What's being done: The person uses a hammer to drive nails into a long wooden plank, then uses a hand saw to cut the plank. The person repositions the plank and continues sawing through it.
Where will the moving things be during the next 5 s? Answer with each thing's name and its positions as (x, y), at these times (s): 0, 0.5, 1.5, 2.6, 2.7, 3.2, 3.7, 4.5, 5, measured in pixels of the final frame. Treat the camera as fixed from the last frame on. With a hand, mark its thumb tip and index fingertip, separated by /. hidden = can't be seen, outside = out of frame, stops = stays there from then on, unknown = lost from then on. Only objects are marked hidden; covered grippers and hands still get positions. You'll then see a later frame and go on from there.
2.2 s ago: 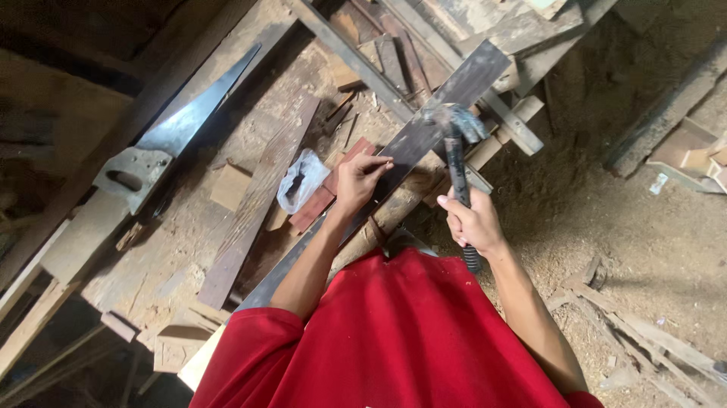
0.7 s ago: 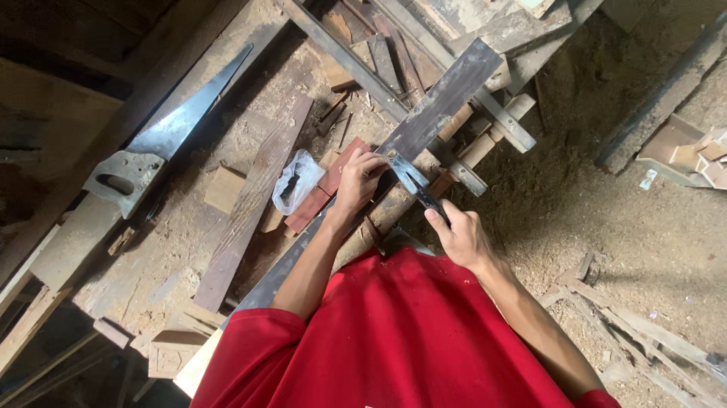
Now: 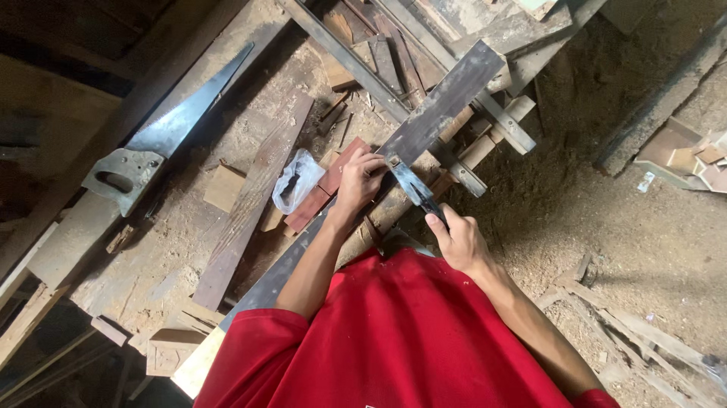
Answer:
long dark plank with pale end and attached board: (358, 196) (352, 201) (351, 203) (350, 203) (349, 204) (349, 203) (348, 201) (349, 209) (347, 210)
left hand: (382, 173)/(387, 162) (382, 172)/(387, 161) (406, 189)/(377, 152) (403, 188)/(378, 152) (401, 189)/(380, 150) (401, 189)/(379, 155) (404, 189)/(381, 154) (406, 193)/(380, 157) (403, 181)/(381, 154)

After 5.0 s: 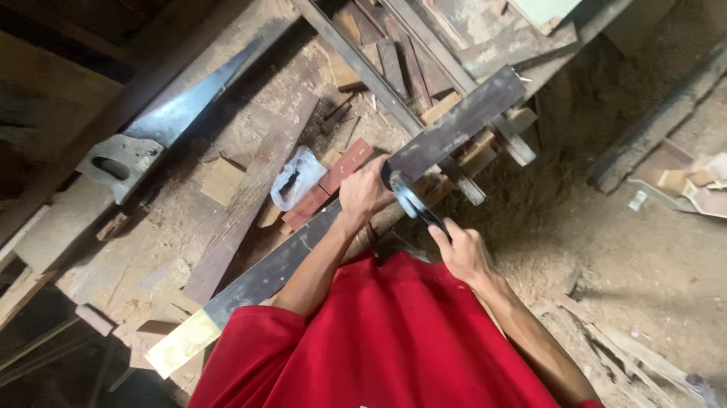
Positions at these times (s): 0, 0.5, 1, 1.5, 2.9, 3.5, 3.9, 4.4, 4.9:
claw hammer with black handle: (423, 211) (454, 210) (427, 208) (438, 206) (447, 207) (422, 206) (457, 202) (438, 202) (440, 200)
left hand: (409, 179)/(388, 150) (407, 190)/(387, 151) (408, 186)/(386, 153) (394, 193)/(376, 151) (395, 189)/(380, 164) (404, 183)/(381, 162) (420, 179)/(400, 141) (411, 188)/(387, 154) (406, 188)/(385, 160)
right hand: (435, 227)/(439, 226) (450, 221)/(449, 208) (436, 222)/(441, 225) (444, 219)/(447, 226) (451, 219)/(447, 219) (433, 222)/(439, 226) (458, 218)/(451, 229) (445, 218)/(443, 221) (449, 216)/(450, 215)

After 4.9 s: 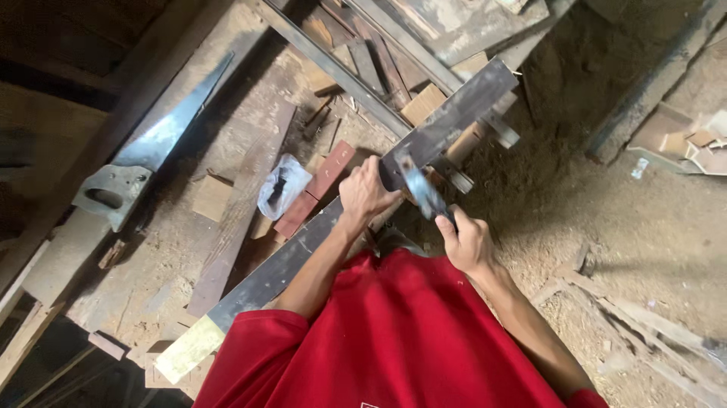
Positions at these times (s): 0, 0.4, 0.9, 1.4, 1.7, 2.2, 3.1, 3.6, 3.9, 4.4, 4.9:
claw hammer with black handle: (434, 205) (439, 217) (423, 210) (451, 205) (444, 202) (451, 202) (451, 212) (448, 211) (457, 208) (457, 210) (465, 210)
long dark plank with pale end and attached board: (349, 205) (348, 210) (347, 209) (349, 210) (353, 206) (348, 213) (336, 200) (336, 201) (339, 206) (343, 205) (340, 219)
left hand: (401, 194)/(378, 168) (401, 196)/(377, 170) (406, 193)/(378, 171) (404, 198)/(378, 171) (406, 198)/(380, 171) (407, 198)/(382, 165) (385, 192)/(375, 158) (398, 195)/(381, 160) (391, 189)/(390, 172) (387, 178)/(391, 173) (389, 177)/(391, 188)
right hand: (444, 220)/(445, 219) (447, 228)/(444, 231) (437, 222)/(441, 219) (451, 220)/(447, 234) (446, 216)/(445, 221) (453, 216)/(450, 227) (452, 224)/(448, 239) (450, 223)/(450, 244) (459, 220)/(455, 241) (460, 216)/(460, 238) (465, 221)/(471, 240)

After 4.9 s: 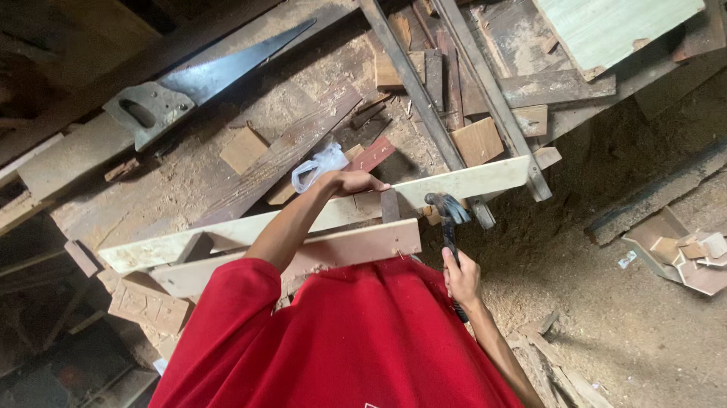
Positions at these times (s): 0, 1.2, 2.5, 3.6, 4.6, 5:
claw hammer with black handle: (449, 237) (436, 166) (408, 161) (446, 120) stops
long dark plank with pale end and attached board: (329, 213) (327, 248) (311, 269) (309, 269) (310, 260) (310, 260)
brown wooden board: (278, 160) (278, 160) (278, 160) (278, 160) (290, 148) (273, 121)
reddish wood block: (361, 163) (361, 163) (361, 163) (361, 163) (349, 149) (341, 94)
small plastic bag of nails: (319, 167) (319, 167) (319, 167) (319, 167) (310, 129) (309, 75)
square tan wood piece: (243, 151) (243, 151) (243, 151) (243, 151) (247, 133) (230, 118)
left hand: (388, 188)/(386, 199) (405, 258)/(376, 254) (381, 247)/(358, 243) (372, 277)/(359, 228) (313, 183)/(292, 142) (317, 173)/(282, 132)
right hand: (446, 249)/(445, 269) (440, 178)/(453, 187) (375, 265)/(360, 225) (456, 136)/(456, 116) (377, 156)/(358, 139) (367, 105)/(347, 84)

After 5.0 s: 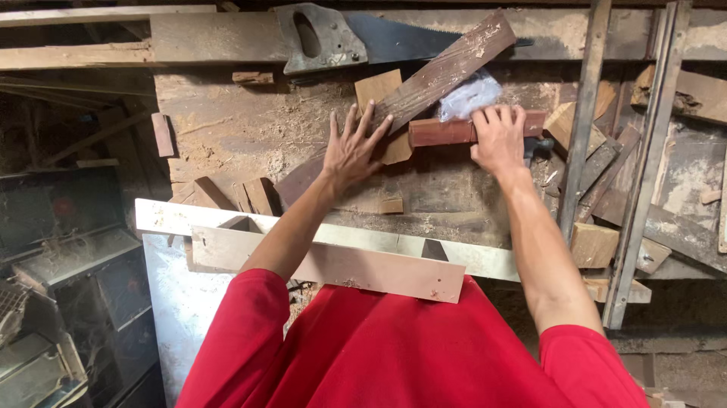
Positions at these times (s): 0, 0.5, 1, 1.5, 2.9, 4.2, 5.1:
long dark plank with pale end and attached board: (337, 250) (337, 250) (337, 250) (344, 259) (333, 237) (423, 305) (404, 265)
brown wooden board: (398, 109) (400, 115) (373, 109) stops
reddish wood block: (475, 128) (475, 140) (494, 137) (500, 139) stops
small plastic bag of nails: (470, 96) (469, 102) (476, 116) stops
chisel with wooden handle: hidden hidden hidden (288, 202) (288, 202) (288, 202) (292, 231)
left hand: (389, 173)/(388, 115) (408, 164)/(380, 101) (336, 133)/(368, 84) (364, 307)/(384, 252) (353, 277)/(390, 240) (419, 256)/(426, 245) (296, 251)/(275, 242)
right hand: (478, 146)/(477, 115) (479, 154)/(478, 121) (503, 149)/(506, 109) (478, 269)/(465, 243) (545, 254)/(561, 252) (448, 337)/(455, 287) (432, 308)/(438, 274)

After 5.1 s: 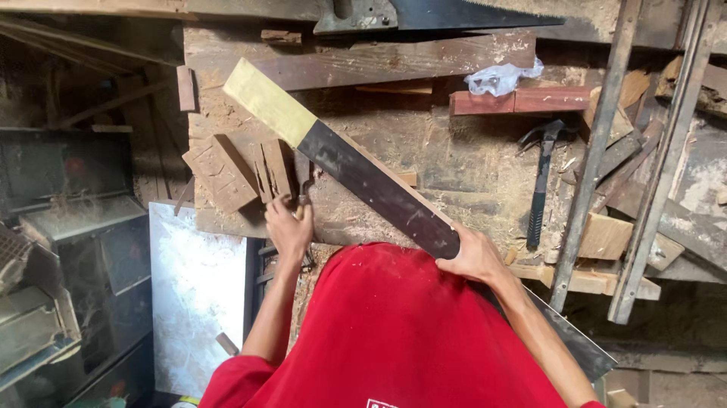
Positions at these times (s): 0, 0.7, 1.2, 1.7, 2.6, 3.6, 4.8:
long dark plank with pale end and attached board: (415, 220) (416, 221) (427, 207) (414, 205) (416, 198) (420, 212) (422, 242)
hand saw: (420, 14) (420, 14) (420, 14) (420, 14) (420, 14) (413, 25) (545, 250)
chisel with wooden handle: (303, 187) (288, 202) (261, 176) (264, 214) stops
left hand: (306, 208)/(286, 198) (296, 218)/(287, 214) (277, 206)/(263, 206) (392, 189)/(382, 161) (318, 104)/(301, 92) (356, 52)/(346, 52) (448, 287)/(481, 253)
right hand: (442, 262)/(448, 232) (444, 257)/(451, 231) (448, 247)/(458, 201) (400, 225)/(427, 183) (442, 239)/(457, 199) (444, 198)/(445, 191) (499, 333)/(496, 332)

